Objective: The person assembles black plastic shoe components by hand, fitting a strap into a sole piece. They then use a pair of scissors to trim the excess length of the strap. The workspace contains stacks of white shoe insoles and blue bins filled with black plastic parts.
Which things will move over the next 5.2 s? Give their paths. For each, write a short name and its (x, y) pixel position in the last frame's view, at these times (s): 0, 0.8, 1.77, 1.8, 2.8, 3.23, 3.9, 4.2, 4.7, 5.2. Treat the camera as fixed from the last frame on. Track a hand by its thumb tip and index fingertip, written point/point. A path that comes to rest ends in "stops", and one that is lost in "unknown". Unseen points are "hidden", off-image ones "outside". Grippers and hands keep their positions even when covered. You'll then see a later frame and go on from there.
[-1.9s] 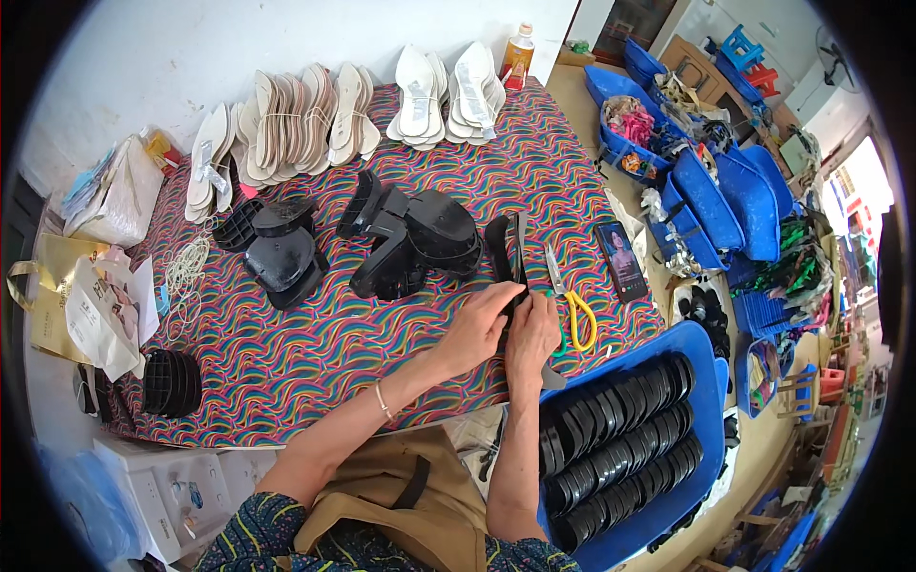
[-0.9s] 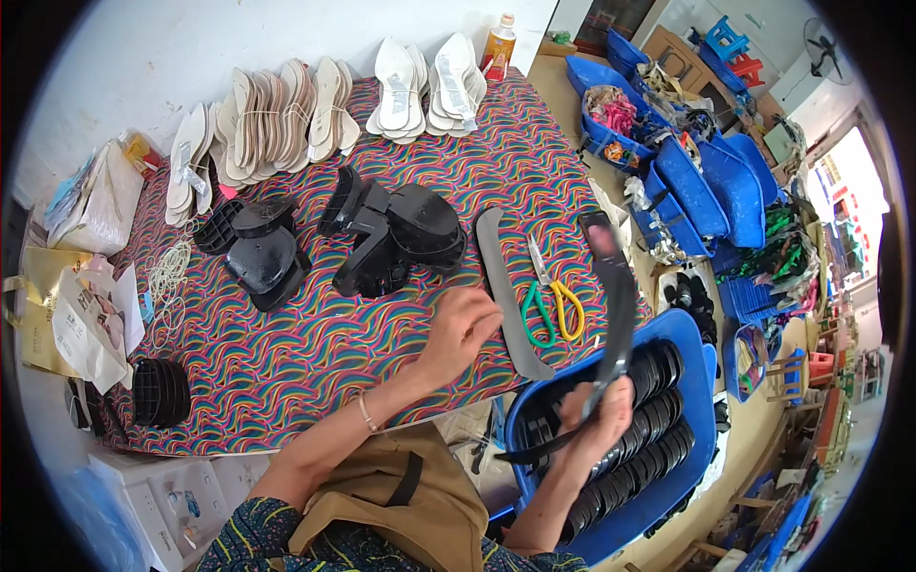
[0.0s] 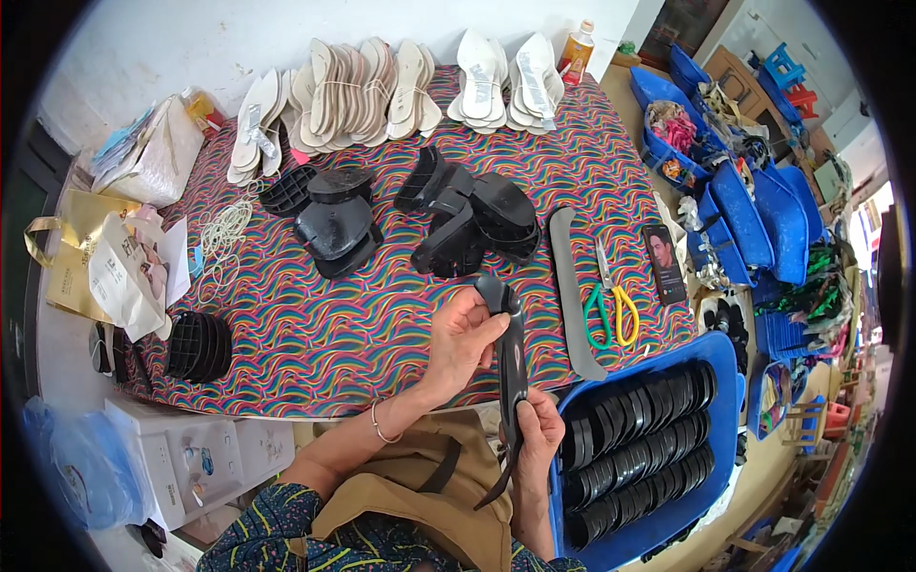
glossy black strap: (512, 379) (480, 418) (474, 434) (475, 435) (424, 354) (418, 365) (442, 378) (466, 398) (469, 423) (486, 418)
black plastic heel piece: (339, 183) (339, 183) (339, 183) (339, 183) (339, 183) (339, 183) (339, 183) (339, 183) (337, 159) (357, 325)
left hand: (504, 311)/(504, 303) (485, 360)/(487, 347) (475, 364)/(479, 371) (477, 363)/(480, 370) (363, 273)/(361, 275) (330, 287)/(328, 292) (428, 358)/(433, 345) (418, 324)/(420, 307) (328, 161)/(320, 156) (362, 347)/(347, 289)
right hand: (527, 401)/(520, 392) (504, 352)/(497, 345) (506, 363)/(498, 372) (508, 362)/(498, 371) (471, 415)/(471, 403) (509, 420)/(510, 404) (442, 401)/(459, 361) (466, 388)/(464, 371) (465, 386)/(453, 379) (487, 382)/(474, 368)

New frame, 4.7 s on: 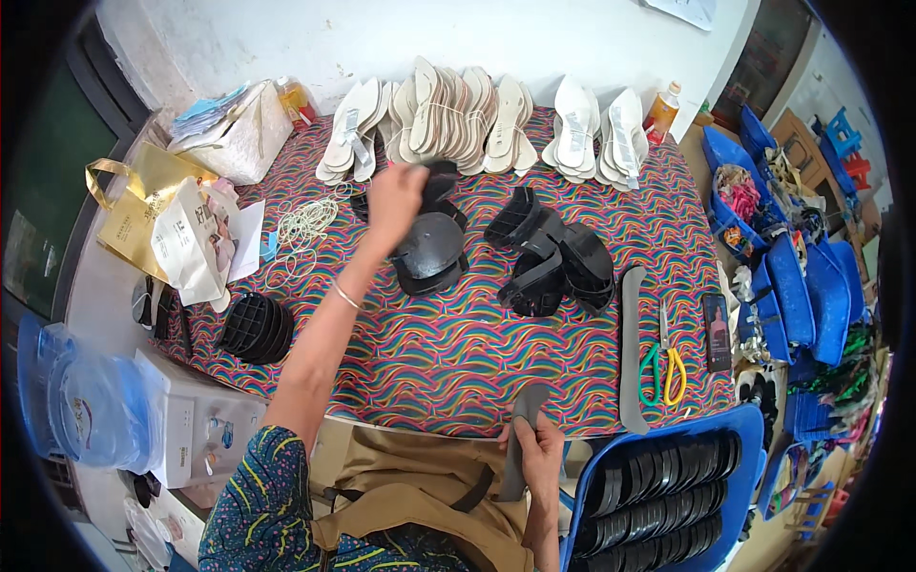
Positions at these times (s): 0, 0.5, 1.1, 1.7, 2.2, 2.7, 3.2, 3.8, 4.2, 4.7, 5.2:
glossy black strap: (515, 455) (533, 452) (551, 409) (542, 407) (539, 403) (547, 411) (552, 411) (556, 410) (535, 410) (505, 447) (522, 458)
black plastic heel piece: (437, 182) (434, 344) (490, 423) (503, 423) (500, 422) (506, 403) (514, 407) (522, 416) (517, 445) (498, 452) (498, 456)
left hand: (428, 181)/(419, 174) (435, 365)/(429, 308) (502, 414)/(505, 386) (514, 413)/(519, 387) (513, 407)/(519, 385) (516, 386)/(521, 372) (522, 385)/(524, 367) (523, 400)/(512, 376) (442, 391)/(457, 364) (480, 458)/(525, 420) (461, 449)/(531, 407)
right hand: (520, 420)/(509, 410) (541, 419)/(532, 404) (546, 419)/(546, 411) (541, 420)/(541, 402) (541, 423)/(540, 396) (534, 442)/(531, 430) (531, 455)/(520, 454) (550, 437)/(531, 440) (556, 441)/(554, 428) (505, 468)/(513, 430) (552, 466)/(550, 460)

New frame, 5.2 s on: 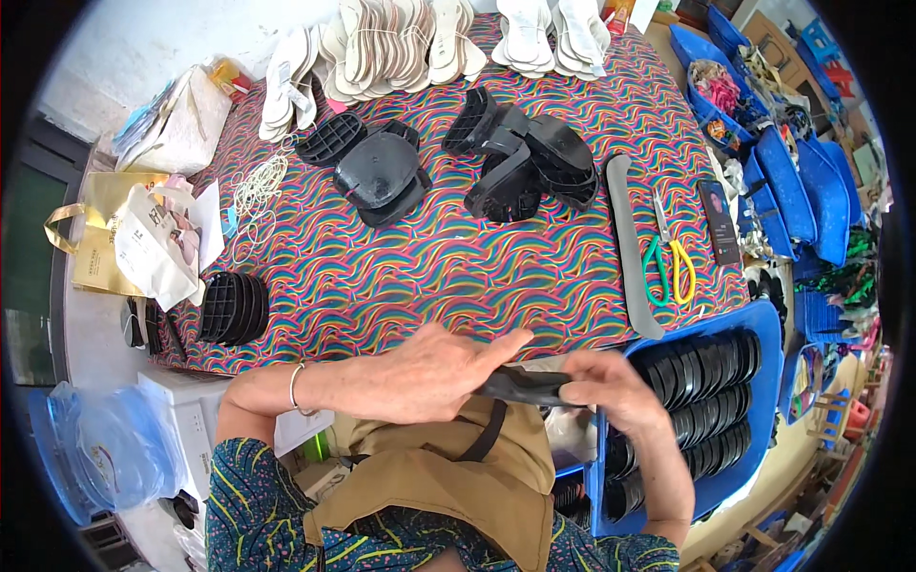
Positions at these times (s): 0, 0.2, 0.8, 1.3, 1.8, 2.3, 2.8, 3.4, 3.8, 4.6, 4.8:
glossy black strap: (527, 386) (544, 390) (521, 386) (517, 347) (533, 306) (536, 290) (538, 287) (541, 285) (558, 297) (543, 305) (533, 299)
black plastic heel piece: (497, 389) (498, 399) (471, 406) (482, 397) (503, 364) (518, 344) (520, 341) (526, 339) (549, 349) (529, 353) (520, 347)
left hand: (456, 386)/(524, 325) (462, 403)/(535, 336) (477, 399)/(493, 368) (488, 370)/(485, 324) (511, 336)/(498, 285) (520, 320)/(516, 278) (523, 319)/(522, 275) (532, 320)/(529, 275) (544, 324)/(542, 286) (517, 329)/(500, 293) (510, 326)/(488, 289)
right hand: (561, 390)/(559, 383) (589, 390)/(603, 388) (574, 404)/(577, 385) (552, 400)/(553, 389) (553, 367)/(548, 368) (562, 358)/(563, 333) (568, 378)/(569, 342) (551, 388)/(545, 373) (549, 395)/(542, 373) (575, 383)/(551, 350) (557, 379)/(542, 351)

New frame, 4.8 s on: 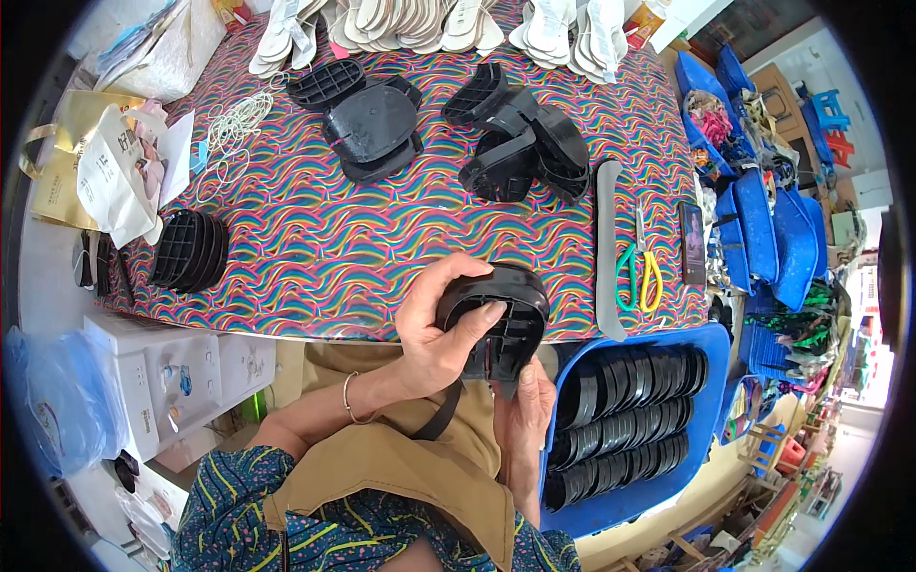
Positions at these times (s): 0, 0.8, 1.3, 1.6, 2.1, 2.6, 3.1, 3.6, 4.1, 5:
glossy black strap: (518, 283) (509, 273) (516, 295) (524, 293) (584, 281) (580, 291) (570, 300) (558, 306) (529, 325) (511, 275)
black plastic heel piece: (498, 329) (488, 326) (488, 342) (494, 340) (558, 331) (550, 334) (539, 344) (529, 350) (492, 359) (490, 329)
left hand: (495, 307)/(480, 266) (495, 303)/(481, 258) (503, 321)/(500, 273) (514, 322)/(510, 258) (513, 313)/(536, 305) (518, 327)/(520, 315) (534, 314)/(529, 290) (539, 317)/(538, 289) (507, 352)/(535, 296) (503, 314)/(508, 257)
right hand: (527, 367)/(513, 336) (519, 337)/(515, 314) (530, 324)/(526, 306) (539, 324)/(532, 309) (608, 333)/(581, 322) (599, 339)/(586, 321) (586, 340)/(572, 323) (575, 338)/(561, 321) (552, 324)/(531, 305) (538, 319)/(531, 289)

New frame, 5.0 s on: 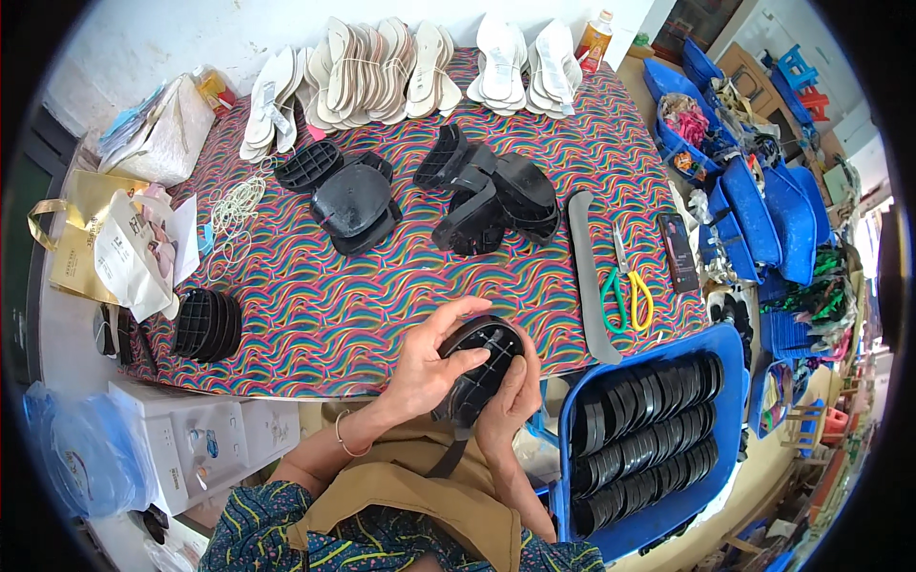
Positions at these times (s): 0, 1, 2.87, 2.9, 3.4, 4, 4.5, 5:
glossy black strap: (491, 320) (491, 290) (506, 359) (505, 359) (518, 353) (519, 343) (514, 342) (513, 339)
black plastic heel piece: (478, 372) (481, 339) (503, 369) (503, 368) (511, 362) (511, 360) stops
left hand: (487, 356)/(485, 305) (473, 332)/(465, 285) (508, 363)/(512, 315) (508, 364)/(511, 315) (497, 359)/(512, 327) (506, 348)/(503, 324) (499, 353)/(497, 327) (500, 346)/(491, 330)
right hand: (523, 357)/(515, 330) (509, 355)/(490, 353) (508, 371)/(507, 345) (509, 371)/(509, 345) (515, 367)/(519, 341) (521, 359)/(524, 336) stops

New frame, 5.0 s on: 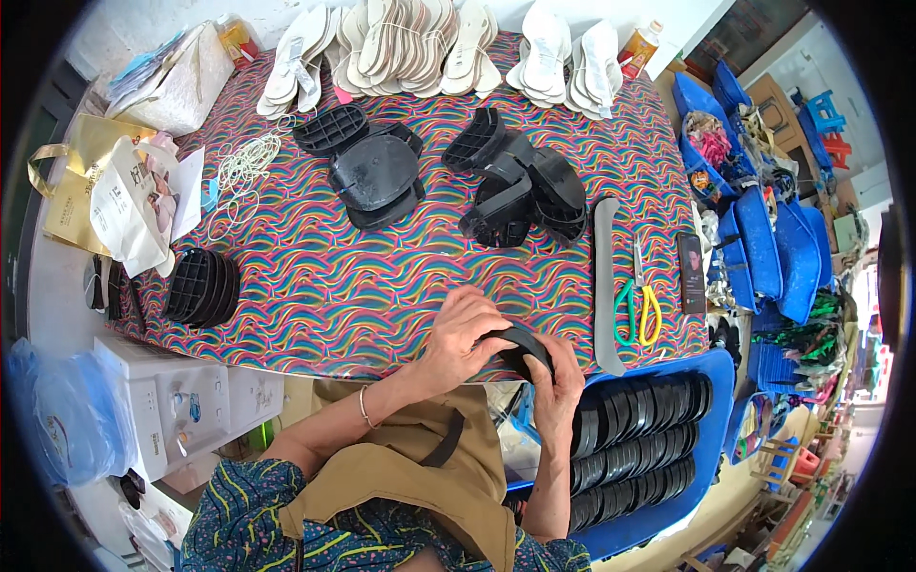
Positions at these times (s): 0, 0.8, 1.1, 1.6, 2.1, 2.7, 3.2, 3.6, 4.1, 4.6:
glossy black strap: (527, 339) (533, 340) (534, 338) (537, 341) (523, 393) (512, 340) (503, 337) (518, 344) (512, 348) (511, 346)
black plastic heel piece: (517, 356) (522, 359) (523, 358) (524, 359) (525, 356) (503, 345) (497, 345) (507, 347) stops
left hand: (513, 345)/(507, 327) (512, 338)/(512, 322) (513, 333)/(505, 324) (513, 337)/(503, 329) (511, 350)/(508, 301) (477, 348)/(492, 323) (482, 347)/(496, 323) (484, 348)/(502, 325) (485, 351)/(512, 331) (492, 350)/(515, 334)
right hand: (529, 358)/(535, 338) (536, 356)/(543, 336) (537, 353)/(545, 336) (540, 354)/(548, 336) (561, 358)/(553, 336) (529, 366)/(531, 342) (516, 341)/(522, 329) (539, 354)/(546, 338) (520, 359)/(523, 342) (516, 355)/(524, 350)

